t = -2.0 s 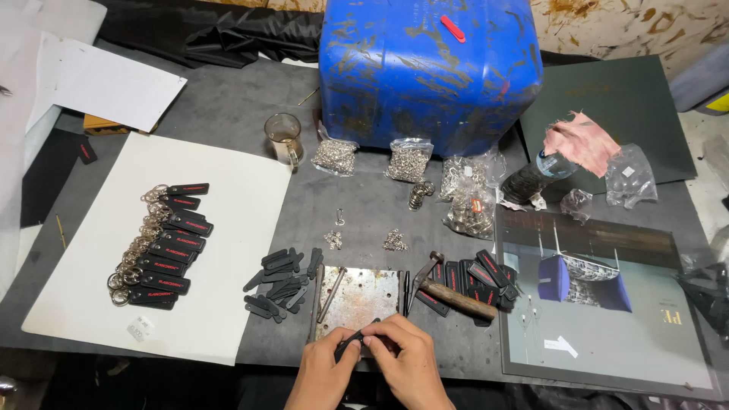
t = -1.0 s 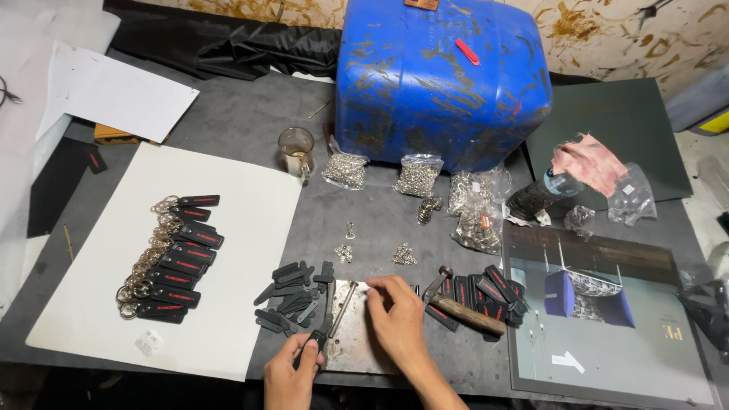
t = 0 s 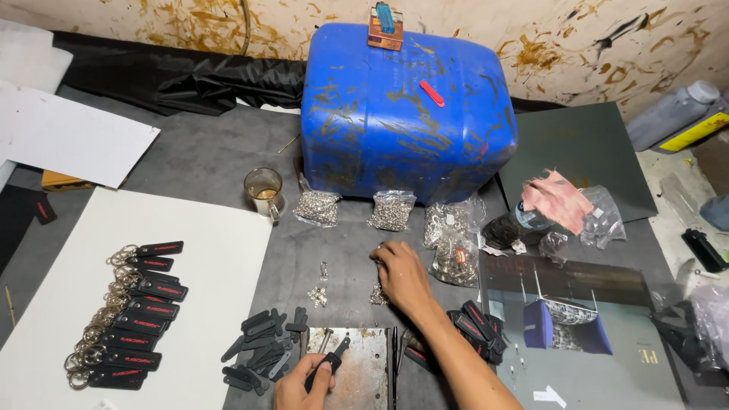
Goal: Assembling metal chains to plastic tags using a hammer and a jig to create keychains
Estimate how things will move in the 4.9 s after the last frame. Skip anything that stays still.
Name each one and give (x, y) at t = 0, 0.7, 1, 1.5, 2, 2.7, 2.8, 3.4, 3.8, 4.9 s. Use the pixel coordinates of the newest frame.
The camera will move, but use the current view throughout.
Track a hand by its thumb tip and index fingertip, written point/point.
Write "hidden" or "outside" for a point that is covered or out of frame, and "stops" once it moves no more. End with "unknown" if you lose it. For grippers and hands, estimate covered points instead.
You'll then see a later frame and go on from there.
black keychain tag: (330, 361) (327, 362) (330, 362) (337, 376) (315, 381) (311, 380) (320, 382) (348, 397) outside outside
single metal key ring: hidden hidden (401, 261) (358, 367) hidden hidden hidden (354, 397) (361, 399) (378, 406)
small metal swivel clasp: (323, 271) (323, 271) (323, 271) (323, 271) (323, 271) (341, 344) (346, 358) (359, 393) hidden hidden
left hand: (326, 363)/(330, 366) (323, 363)/(327, 370) (327, 364)/(334, 371) (334, 379)/(342, 387) (311, 385)/(321, 389) (306, 384)/(316, 391) (315, 386)/(323, 394) (344, 401)/(353, 407) (343, 409)/outside outside
right hand: (384, 267)/(374, 254) (401, 264)/(400, 253) (405, 265)/(407, 266) (359, 351)/(358, 363) (336, 284)/(329, 276) (340, 334)/(343, 333) (347, 346)/(348, 346) (361, 374)/(356, 373) (351, 407)/(345, 400) outside/(360, 407)

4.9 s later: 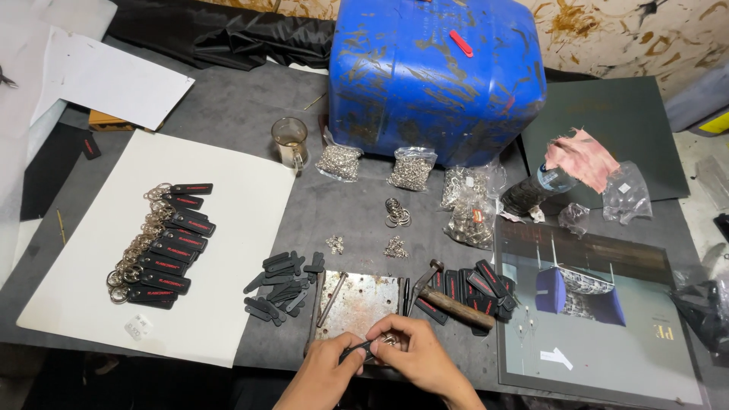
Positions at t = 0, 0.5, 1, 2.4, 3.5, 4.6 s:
black keychain tag: (354, 350) (357, 339) (358, 337) (359, 332) stops
single metal key ring: (387, 341) (385, 335) hidden (379, 324) (377, 321) (373, 318)
left hand: (362, 349)/(363, 364) (359, 339)/(353, 334) (356, 337)/(347, 334) (358, 331)/(347, 335) stops
right hand: (371, 345)/(371, 341) (374, 336)/(370, 335) (373, 332)/(371, 329) (343, 237)/(344, 242) (368, 333)/(366, 332) (362, 330)/(365, 330)

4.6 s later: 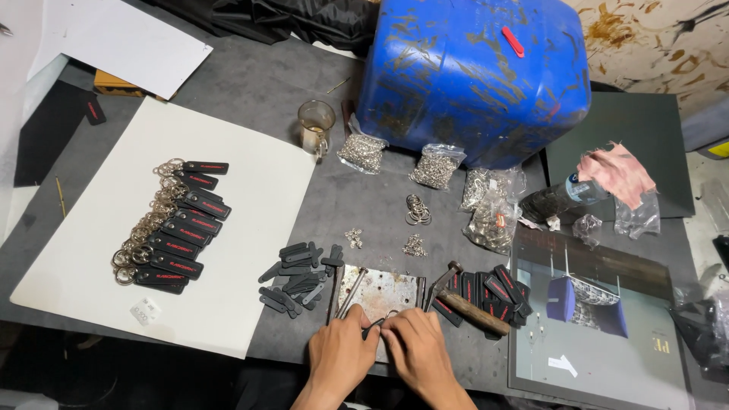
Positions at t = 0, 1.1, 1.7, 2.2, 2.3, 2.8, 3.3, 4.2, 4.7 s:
black keychain tag: (371, 329) (372, 327) (377, 330) (380, 333) (383, 333) (385, 332) (379, 329) (382, 316) hidden
single metal key ring: (392, 317) hidden (394, 317) (398, 328) (398, 327) (399, 329) (400, 330) (395, 318) (397, 317)
metal punch rod: (352, 293) (352, 293) (352, 293) (352, 293) (352, 293) (352, 293) (362, 282) (379, 303) (384, 309)
left hand: (373, 328)/(363, 327) (372, 330)/(363, 326) (373, 329)/(362, 328) (379, 345)/(373, 335) (382, 341)/(381, 327) (381, 336)/(384, 323) (370, 310)/(358, 288) (379, 309)/(386, 309) (368, 309)/(387, 317)
right hand: (383, 330)/(385, 329) (385, 323)/(394, 323) (390, 329)/(385, 305) (402, 340)/(402, 333) (402, 342)/(400, 328) (398, 332)/(393, 323) (392, 337)/(395, 320) (387, 324)/(392, 311) (452, 315)/(464, 295)

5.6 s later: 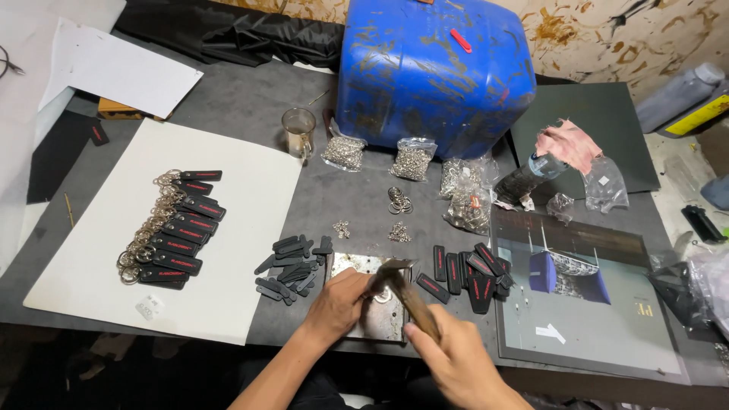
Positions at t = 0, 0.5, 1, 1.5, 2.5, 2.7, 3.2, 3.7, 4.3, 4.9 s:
black keychain tag: hidden hidden (360, 290) (365, 309) (382, 321) (382, 319) (388, 333) (382, 325) (369, 320) (300, 313)
single metal key ring: (383, 295) (383, 295) (383, 295) (385, 300) (389, 310) (389, 308) (393, 331) (389, 321) (378, 317) (275, 296)
small metal swivel clasp: (386, 294) (386, 294) (386, 294) (388, 299) (392, 309) (392, 305) (393, 313) (393, 322) (384, 311) (267, 291)
metal punch rod: (371, 282) (376, 284) (347, 247) (355, 265) (334, 279) stops
wooden-handled hammer: (416, 307) (421, 345) (450, 285) stops
left hand: (363, 286)/(370, 294) (367, 286)/(375, 288) (351, 256)/(348, 260) (358, 273)/(345, 277) (378, 319)/(386, 321) (380, 318)/(388, 319) (393, 330)/(391, 341) (382, 324)/(392, 329) (368, 319)/(379, 318) (271, 294)/(287, 294)
right hand: (410, 329)/(426, 340) (418, 368)/(428, 374) (456, 298)/(462, 284) (380, 313)/(383, 304) (409, 304)/(404, 299) (408, 308)/(400, 302) (399, 315)/(391, 323) (398, 306)/(391, 318) (390, 299)/(391, 310) (310, 319)/(307, 323)

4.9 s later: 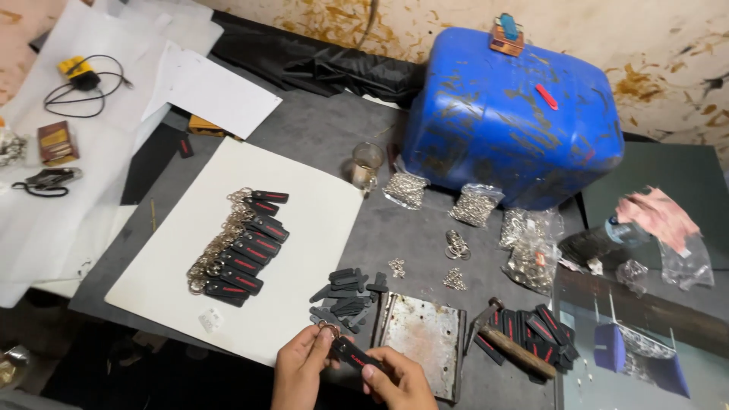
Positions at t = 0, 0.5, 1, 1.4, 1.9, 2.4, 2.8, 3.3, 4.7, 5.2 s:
black keychain tag: (355, 356) (292, 236) hidden hidden hidden hidden hidden hidden hidden hidden
single metal key ring: (328, 331) (264, 229) hidden hidden hidden hidden hidden hidden hidden hidden
clear bag of metal clasps: (526, 227) (526, 227) (526, 227) (526, 227) (526, 227) (526, 227) (526, 227) (527, 228) (563, 277) (470, 379)
left hand: (328, 330)/(342, 332) (253, 230)/(256, 224) (277, 273)/(283, 266) (437, 335)/(444, 345) (451, 352)/(456, 351) (452, 353)/(455, 355) (452, 352)/(457, 357) (450, 351)/(456, 358) (450, 355)/(456, 353) (494, 377)/(473, 363)
right hand: (364, 364)/(359, 366) (307, 240)/(303, 233) (357, 275)/(354, 268) (430, 364)/(419, 366) (550, 307)/(558, 290) (528, 278)/(536, 268) (532, 276)/(541, 266) (535, 218)/(553, 214) (599, 270)/(593, 265) (508, 364)/(486, 355)

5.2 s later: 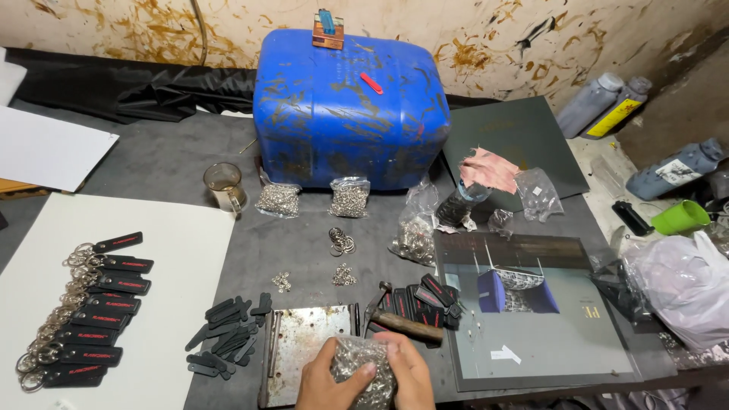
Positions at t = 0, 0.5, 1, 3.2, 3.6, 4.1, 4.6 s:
clear bag of metal clasps: (363, 370) (341, 390) (336, 395) outside (326, 404) (320, 404) (320, 359)
left hand: (372, 363)/(358, 354) (350, 388)/(335, 370) (347, 394)/(335, 392) outside/(334, 390) (306, 386)/(317, 377) (309, 384)/(312, 369) (332, 379)/(318, 346)
right hand: (390, 344)/(373, 342) (371, 370)/(366, 375) (368, 375)/(359, 379) outside/(371, 402) (343, 406)/(346, 384) (339, 392)/(332, 379) (331, 345)/(328, 344)

